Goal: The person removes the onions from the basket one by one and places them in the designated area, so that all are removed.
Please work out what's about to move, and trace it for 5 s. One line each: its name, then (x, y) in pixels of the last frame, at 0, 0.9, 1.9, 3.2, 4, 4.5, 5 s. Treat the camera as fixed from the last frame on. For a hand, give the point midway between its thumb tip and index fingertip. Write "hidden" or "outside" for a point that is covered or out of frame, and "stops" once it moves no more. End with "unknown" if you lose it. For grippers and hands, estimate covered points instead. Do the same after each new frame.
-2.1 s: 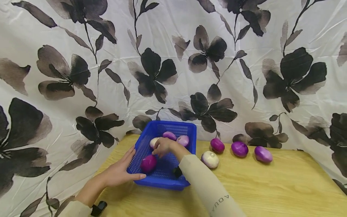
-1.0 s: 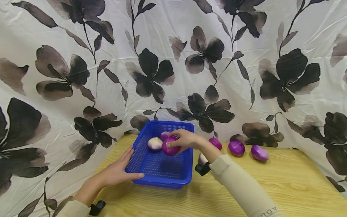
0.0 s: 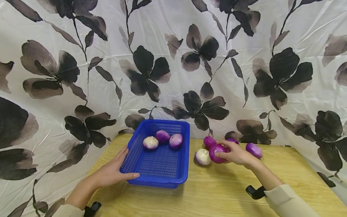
deep magenta onion: (218, 154) (227, 158) stops
light purple oval onion: (176, 141) (176, 141) (176, 141) (175, 141) (170, 147) (165, 156) (167, 148)
right hand: (209, 149) (221, 154) (204, 146) (168, 141) (165, 148) (158, 155) (162, 147)

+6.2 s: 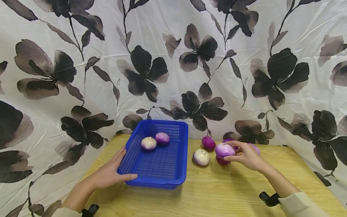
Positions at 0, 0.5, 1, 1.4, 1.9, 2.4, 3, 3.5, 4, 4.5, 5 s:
light purple oval onion: (224, 151) (242, 153) (246, 160) (246, 161) (241, 162) stops
purple and white round onion: (162, 138) (162, 138) (162, 138) (162, 138) (162, 138) (162, 138) (162, 138) (162, 138) (163, 139) (162, 145) (156, 162)
right hand: (218, 150) (235, 151) (239, 159) (240, 159) (240, 154) (215, 150) (176, 142) (162, 141) (157, 141) (157, 147) (150, 158)

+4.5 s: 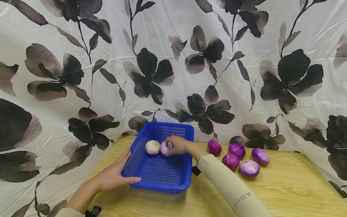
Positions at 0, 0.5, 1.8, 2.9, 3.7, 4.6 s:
purple and white round onion: (167, 148) (160, 165) (189, 153) (204, 179) stops
right hand: (162, 150) (155, 161) (180, 151) (197, 176) (205, 174) (168, 148)

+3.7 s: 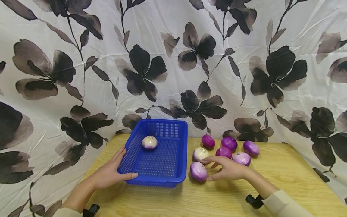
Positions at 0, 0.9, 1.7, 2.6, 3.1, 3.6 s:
white onion with purple base: (149, 143) (149, 143) (148, 142) (163, 141) (193, 150) hidden
right hand: (200, 168) (164, 143) (141, 143) (156, 138) (186, 147) unknown

